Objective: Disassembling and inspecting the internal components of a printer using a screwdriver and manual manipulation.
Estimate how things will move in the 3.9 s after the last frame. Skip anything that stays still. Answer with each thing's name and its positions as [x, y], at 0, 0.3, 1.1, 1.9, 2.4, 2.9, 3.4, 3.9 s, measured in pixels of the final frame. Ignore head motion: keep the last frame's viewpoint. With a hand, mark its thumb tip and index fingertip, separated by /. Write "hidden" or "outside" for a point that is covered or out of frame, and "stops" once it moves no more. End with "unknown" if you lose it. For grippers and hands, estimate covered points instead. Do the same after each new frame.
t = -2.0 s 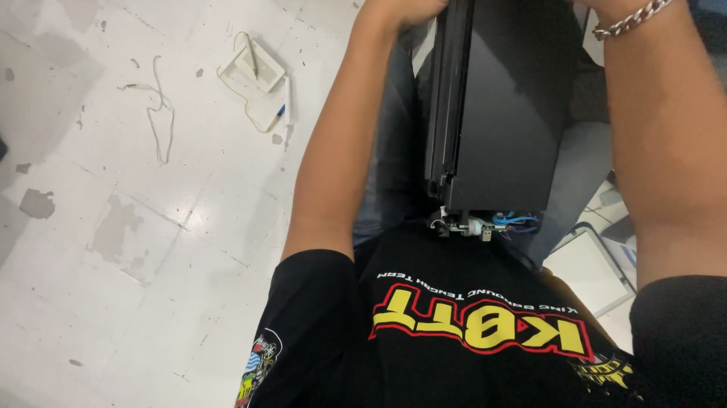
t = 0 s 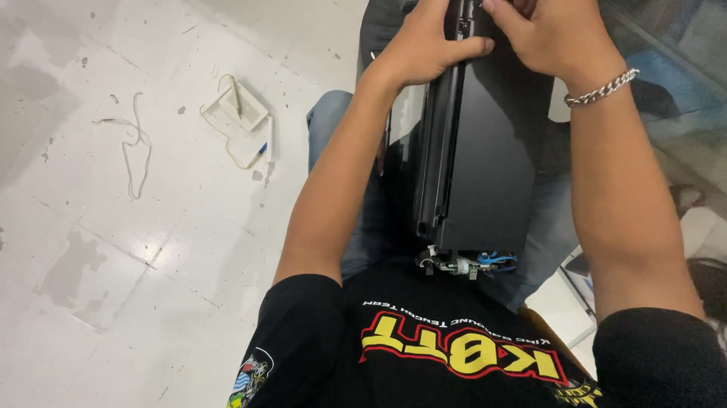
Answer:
black printer: [479, 119] [481, 120] [490, 114] [497, 118] [491, 113] [495, 105] [497, 107] [490, 107]
black-handled screwdriver: hidden hidden hidden hidden [511, 114] [512, 99] outside outside
left hand: [489, 46]/outside [492, 46]/outside [495, 48]/outside [495, 38]/outside [482, 13]/outside [477, 17]/[471, 4] [482, 18]/[477, 3] [478, 21]/[472, 7]

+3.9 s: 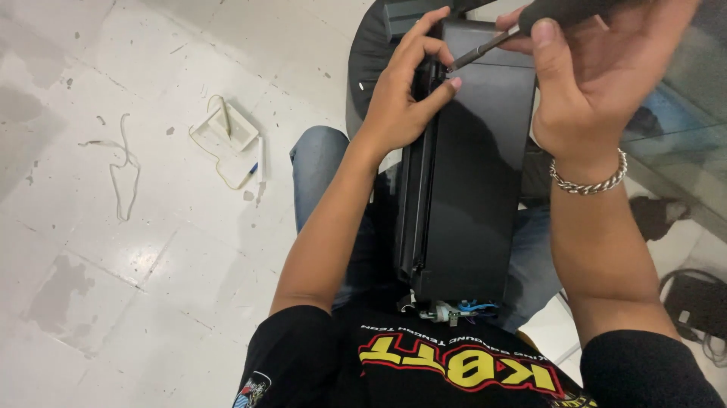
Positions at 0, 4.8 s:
black-handled screwdriver: [525, 25] outside
left hand: [455, 81]/[448, 70] [497, 17]/[468, 3]
right hand: [547, 17]/outside outside/[522, 5]

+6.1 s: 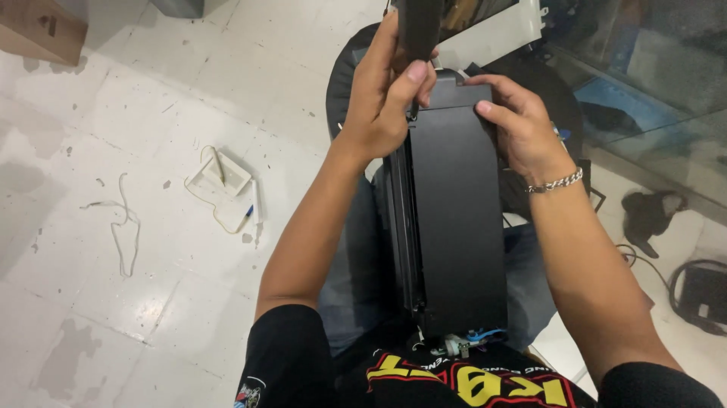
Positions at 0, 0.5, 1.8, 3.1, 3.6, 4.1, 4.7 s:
black printer: [452, 206] [460, 191] [450, 198] [443, 206] stops
black-handled screwdriver: [416, 40] [419, 32] [386, 62] [431, 70] [436, 67] [439, 85] [415, 79]
left hand: [422, 64]/[433, 17] [432, 54]/[438, 62] [448, 105]/[410, 54] [466, 105]/[417, 47] [454, 94]/[440, 37] [458, 86]/[477, 58] [422, 116]/[436, 52]

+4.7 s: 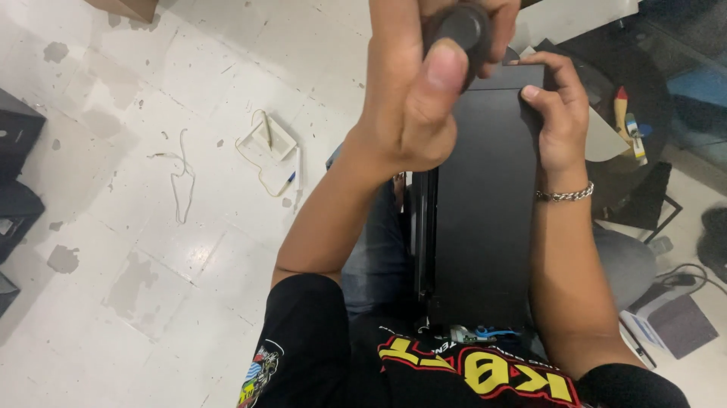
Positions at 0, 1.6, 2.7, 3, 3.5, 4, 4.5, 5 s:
black printer: [480, 193] [456, 176] stops
black-handled screwdriver: [460, 43] [442, 43] [521, 17] [611, 73] [659, 165] [531, 266] [586, 242] [639, 261]
small screwdriver bit: hidden hidden hidden hidden [518, 214] [476, 220] [512, 212] [485, 209]
right hand: [528, 90]/[525, 64] [418, 63]/[461, 27] outside [709, 35]/[663, 19] outside/[698, 127] [534, 295]/[534, 257] [621, 257]/[612, 234] [708, 241]/outside

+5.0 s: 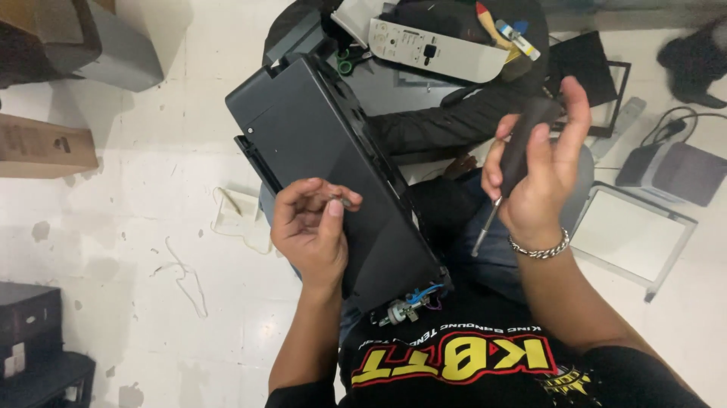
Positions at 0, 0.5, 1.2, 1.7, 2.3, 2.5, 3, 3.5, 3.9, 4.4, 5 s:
black-handled screwdriver: [511, 170] [482, 182] [410, 230] [458, 238] [447, 224] [437, 209] [410, 203] [348, 134] [258, 96] [248, 101] [253, 111]
black bit holder cap: hidden [506, 132] [365, 188] [381, 195] [360, 211] [363, 212] [350, 214] [234, 218] [236, 230] stops
small screwdriver bit: hidden hidden hidden hidden hidden hidden [378, 200] [308, 144] [252, 122] [245, 130] [246, 131]
left hand: [335, 198]/[318, 182] [372, 217]/[401, 227] [348, 186]/[360, 157] [359, 187]/[369, 184] [337, 223]/[372, 174] [346, 214]/[372, 177] [335, 210]/[351, 189] [205, 216]/[248, 201] [211, 231]/[242, 208] [215, 227]/[244, 206] [213, 231]/[239, 210]
right hand: [547, 124]/[572, 86] [499, 174]/[494, 97] [405, 247]/[400, 196] [385, 243]/[424, 205] [394, 226]/[401, 204] [387, 214]/[394, 201] [379, 207]/[378, 182] [315, 139]/[287, 100] [257, 119]/[248, 113] [248, 124]/[237, 123] [247, 126]/[244, 126]

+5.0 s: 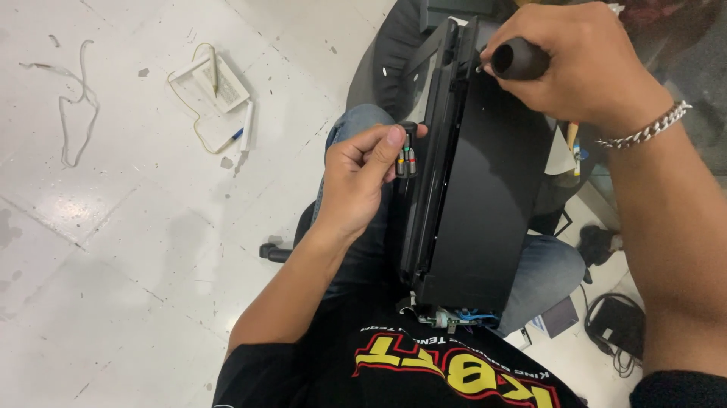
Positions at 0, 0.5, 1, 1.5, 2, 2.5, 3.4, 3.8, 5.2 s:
black-handled screwdriver: [520, 59] [541, 52] [614, 226] [589, 230] [681, 243] [674, 240] [646, 246] [647, 239] [679, 218]
black bit holder cap: [407, 151] [408, 142] [478, 131] [557, 184] [574, 193] [586, 196] [708, 228] [703, 228] [687, 204]
small screwdriver bit: [483, 65] [496, 59] [562, 202] [581, 210] [601, 218] hidden hidden hidden hidden
left hand: [399, 132]/[420, 130] [395, 120]/[435, 126] [466, 103]/[500, 139] [547, 145]/[584, 194] [552, 160]/[606, 200] [567, 164]/[618, 197] [690, 238]/[722, 184] [683, 243]/[713, 192] [702, 250]/outside
right hand: [488, 61]/[492, 60] [500, 59]/[509, 45] [548, 203]/[561, 196] [571, 210]/[577, 194] [601, 224]/[608, 218] [592, 222]/[613, 212] [599, 228]/[633, 230] [604, 230]/[635, 210] [603, 213]/[641, 181]

